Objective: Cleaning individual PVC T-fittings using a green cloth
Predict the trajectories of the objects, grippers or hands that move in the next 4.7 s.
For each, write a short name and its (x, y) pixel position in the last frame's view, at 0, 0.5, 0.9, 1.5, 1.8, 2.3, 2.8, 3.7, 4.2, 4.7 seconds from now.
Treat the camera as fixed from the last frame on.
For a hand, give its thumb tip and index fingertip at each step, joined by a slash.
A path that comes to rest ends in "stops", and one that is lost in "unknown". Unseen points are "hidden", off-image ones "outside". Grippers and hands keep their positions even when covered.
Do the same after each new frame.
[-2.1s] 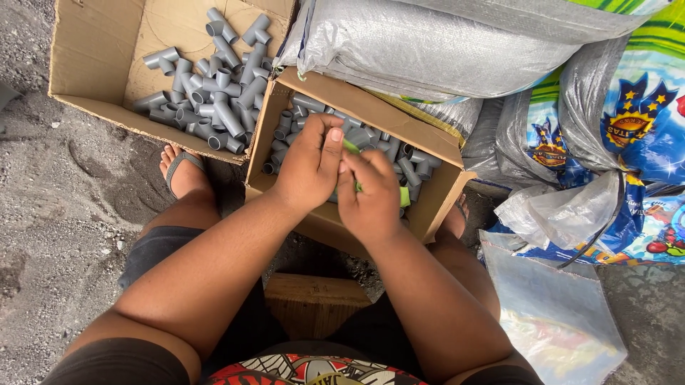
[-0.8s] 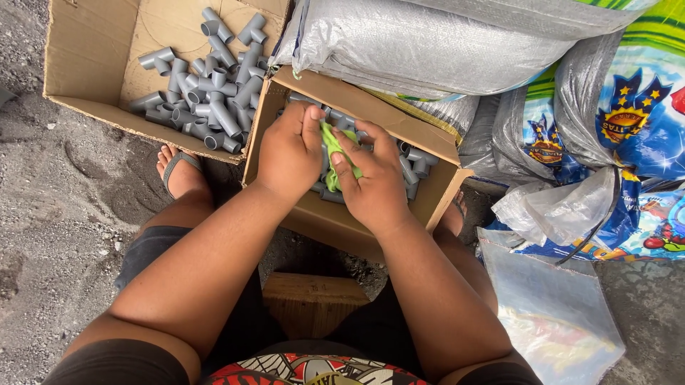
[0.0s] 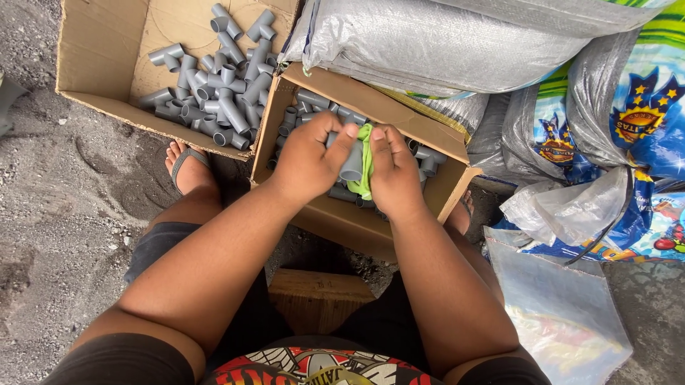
green cloth: (365, 164) (357, 160) (368, 171) (363, 148) (348, 164) (359, 168) (350, 194) (372, 182) (348, 161) (352, 165)
gray PVC T-fitting: (350, 158) (341, 148) (365, 139) (343, 141) (338, 154) (343, 150) (358, 162) (360, 165) (331, 152) (333, 142)
left hand: (351, 125)/(343, 136) (329, 111)/(344, 139) (352, 126)/(359, 142) (359, 130)/(343, 152) (344, 111)/(335, 137) (354, 128)/(338, 149) (378, 168)/(354, 158) (377, 179)/(356, 157) (336, 118)/(322, 143) (339, 127)/(329, 145)
right hand: (384, 131)/(368, 145) (347, 167)/(350, 124) (360, 151)/(375, 146) (353, 158)/(357, 123) (332, 175)/(342, 127) (325, 186)/(361, 123) (352, 187)/(353, 173) (332, 196)/(346, 184) (338, 170)/(343, 140) (350, 158)/(354, 148)

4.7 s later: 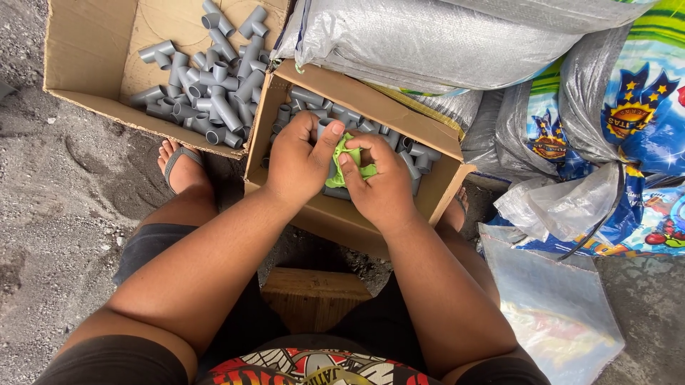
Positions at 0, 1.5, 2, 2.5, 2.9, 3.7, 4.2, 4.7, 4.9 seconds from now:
green cloth: (346, 161) (339, 171) (353, 177) (360, 171) (344, 180) (355, 176) (337, 172) (336, 168) (327, 172)
gray PVC T-fitting: (326, 139) (325, 142) (341, 145) (340, 141) (325, 128) (335, 142) (325, 141) (317, 145) (314, 143)
left hand: (333, 123)/(323, 142) (334, 127)/(328, 139) (357, 133)/(343, 138) (354, 126)/(343, 134) (330, 109)/(328, 128) (345, 127)/(337, 140) (337, 127)/(325, 136) (326, 121)/(313, 133) (323, 117)/(313, 132)
right hand: (344, 155)/(348, 144) (345, 143)/(341, 138) (364, 144)/(351, 146) (364, 147)/(355, 137) (354, 165)/(344, 135) (361, 152)/(357, 137) (351, 143)/(345, 131) (344, 151)/(339, 134) (335, 155)/(332, 136)

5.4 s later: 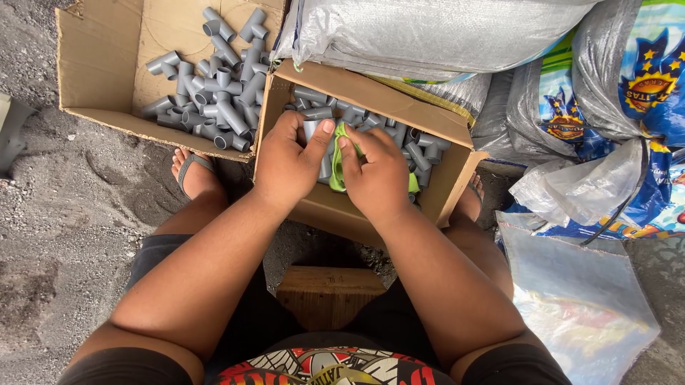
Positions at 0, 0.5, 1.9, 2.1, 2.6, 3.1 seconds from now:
green cloth: (338, 159) (337, 157) (341, 165) (359, 153) (352, 154) (335, 159)
gray PVC T-fitting: (318, 147) (316, 145) (331, 149) (338, 151) (334, 147) (324, 143)
left hand: (324, 121)/(314, 134) (322, 121)/(310, 134) (330, 125)/(324, 132) (340, 127)/(330, 134) (331, 123)/(325, 133) (321, 118)/(320, 129)
right hand: (347, 138)/(344, 126) (340, 149)/(335, 136) (348, 150)/(342, 137) (367, 138)/(363, 123) (357, 145)/(354, 130) (345, 155)/(336, 137)

